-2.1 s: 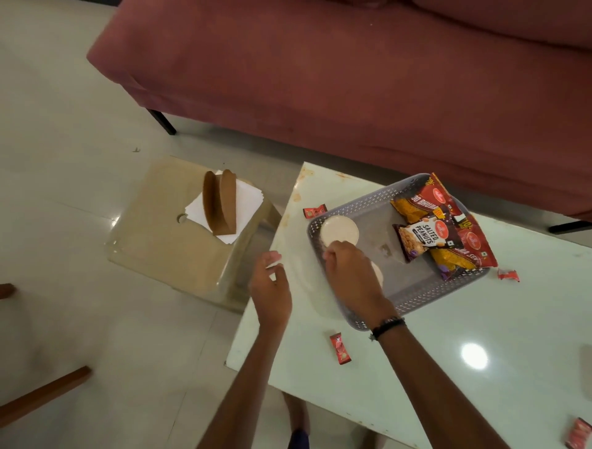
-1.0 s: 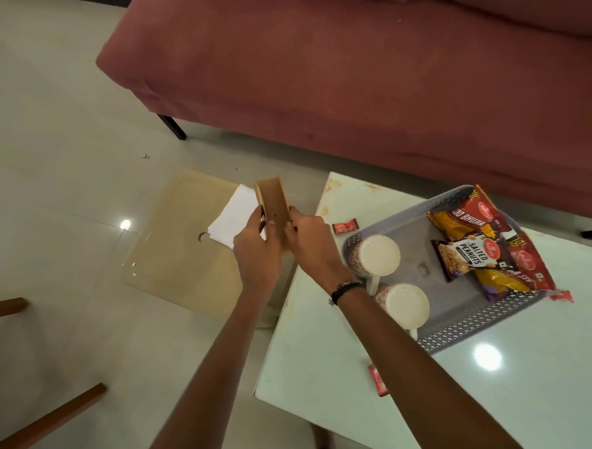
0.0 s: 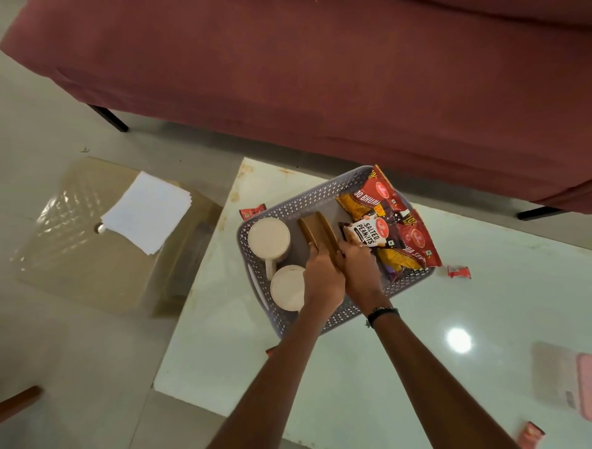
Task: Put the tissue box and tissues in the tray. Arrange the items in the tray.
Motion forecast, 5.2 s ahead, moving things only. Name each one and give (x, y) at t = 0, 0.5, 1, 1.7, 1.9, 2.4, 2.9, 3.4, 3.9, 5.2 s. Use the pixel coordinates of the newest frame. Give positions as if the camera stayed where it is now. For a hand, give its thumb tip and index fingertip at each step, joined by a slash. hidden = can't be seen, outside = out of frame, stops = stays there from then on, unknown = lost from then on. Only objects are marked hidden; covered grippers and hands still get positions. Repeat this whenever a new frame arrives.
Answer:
stack of white tissues: (148, 212) (148, 212) (148, 212) (149, 211) (152, 218) (186, 232) (304, 251) (322, 224) (321, 233) (405, 342)
left hand: (331, 259)/(334, 248) (315, 238)/(320, 225) (147, 228)/(153, 219) (135, 232)/(119, 236) (132, 235)/(118, 235) (165, 229)/(170, 222) (298, 260)/(281, 238) (327, 243)/(316, 229) (321, 244)/(317, 238) (369, 330)/(369, 320)
right hand: (341, 253)/(337, 254) (332, 236)/(335, 232) (190, 200)/(197, 184) (160, 203)/(168, 181) (157, 220)/(169, 201) (187, 231)/(188, 221) (316, 263)/(322, 228) (342, 230)/(342, 218) (336, 245)/(333, 238) (410, 332)/(405, 302)

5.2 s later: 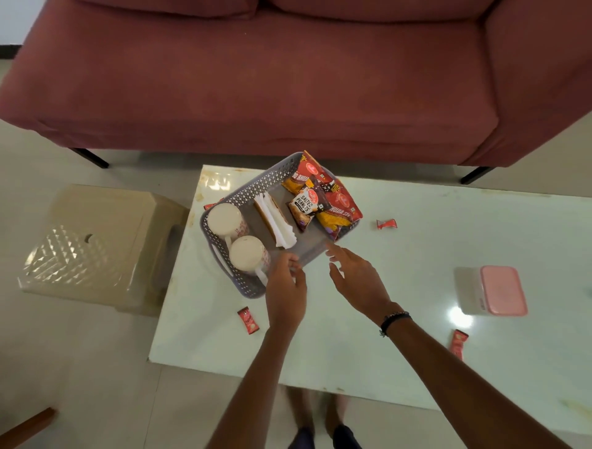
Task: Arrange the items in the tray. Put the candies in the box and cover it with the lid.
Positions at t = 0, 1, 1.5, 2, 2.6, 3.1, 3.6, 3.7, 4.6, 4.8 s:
grey perforated plastic tray: (280, 223) (277, 221) (278, 222) (307, 245) (344, 293) (348, 286) stops
pink box lid: (503, 290) (503, 290) (503, 290) (503, 290) (503, 290) (503, 290) (503, 290) (503, 290) (520, 292) (523, 288)
left hand: (298, 263)/(298, 258) (229, 266)/(206, 251) (221, 262)/(223, 263) (232, 271)/(240, 272) (268, 286)/(273, 285) (273, 284)/(275, 280) (399, 308)/(405, 291) (433, 311)/(440, 296) (521, 283)/(501, 289) (484, 282)/(496, 291)
right hand: (331, 262)/(327, 242) (345, 192)/(343, 185) (336, 177)/(333, 181) (387, 222)/(381, 221) (434, 302)/(422, 299) (434, 291)/(427, 285) (487, 302)/(503, 289) (491, 302)/(519, 286) (532, 301)/(530, 278) (544, 298)/(535, 275)

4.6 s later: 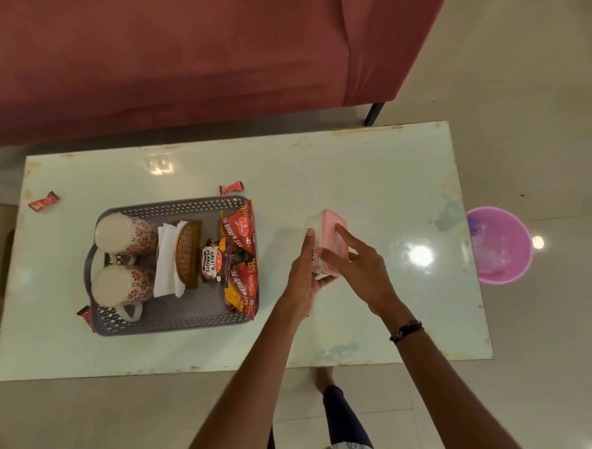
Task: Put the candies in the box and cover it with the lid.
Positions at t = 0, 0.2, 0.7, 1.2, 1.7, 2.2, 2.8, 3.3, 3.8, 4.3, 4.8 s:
small clear plastic box: (322, 245) (317, 244) (330, 239) stops
pink box lid: (335, 240) (336, 235) (372, 237) (386, 235) stops
red wrapped candy: (231, 188) (231, 188) (231, 188) (231, 188) (231, 188) (231, 188) (231, 188) (214, 173) (57, 244) (44, 268) hidden
red wrapped candy: (306, 301) (306, 301) (306, 301) (306, 301) (306, 301) (309, 290) (230, 171) hidden hidden hidden hidden
left hand: (316, 233)/(326, 239) (298, 236)/(322, 242) (322, 232)/(321, 233) (329, 231)/(323, 224) (296, 275)/(295, 268) (300, 272)/(306, 270) (166, 196)/(176, 191) (118, 212)/(125, 205) (71, 306)/(68, 305) (73, 315)/(76, 303) (3, 274)/(18, 277)
right hand: (321, 250)/(337, 224) (328, 246)/(335, 221) (372, 241)/(368, 226) (407, 237)/(398, 232) (347, 283)/(357, 277) (306, 288)/(307, 283) (222, 176)/(227, 175) (210, 182)/(212, 173) (44, 252)/(47, 243) (31, 278)/(37, 271) (45, 215)/(32, 198)

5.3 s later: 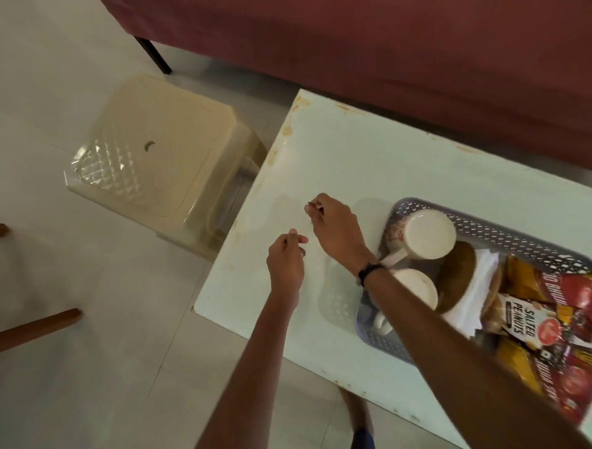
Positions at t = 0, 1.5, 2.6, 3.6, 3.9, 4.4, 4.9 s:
left hand: (293, 231)/(310, 242) outside outside outside outside outside outside
right hand: (311, 204)/(311, 211) outside outside outside outside outside outside

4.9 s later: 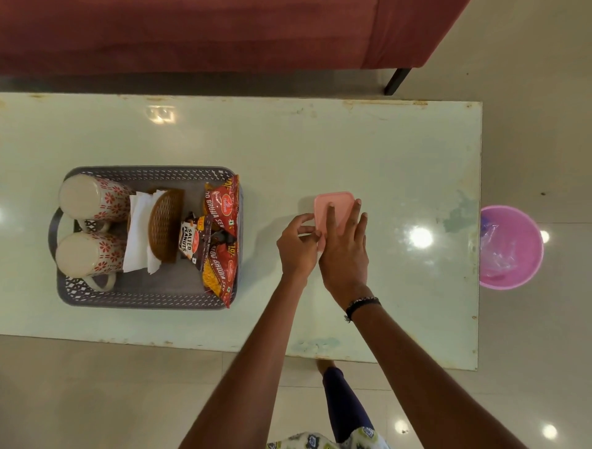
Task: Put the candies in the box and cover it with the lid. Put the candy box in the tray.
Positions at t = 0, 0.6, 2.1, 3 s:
small clear plastic box: (329, 220) (333, 223) (255, 242) (255, 242)
pink box lid: (335, 213) (336, 221) (261, 239) (261, 239)
left hand: (318, 231)/(312, 216) (313, 231)/(312, 213) (57, 288)/(37, 270) (83, 290)/(78, 274)
right hand: (328, 244)/(336, 203) (352, 235)/(366, 217) (253, 261)/(258, 256) (232, 274)/(236, 269)

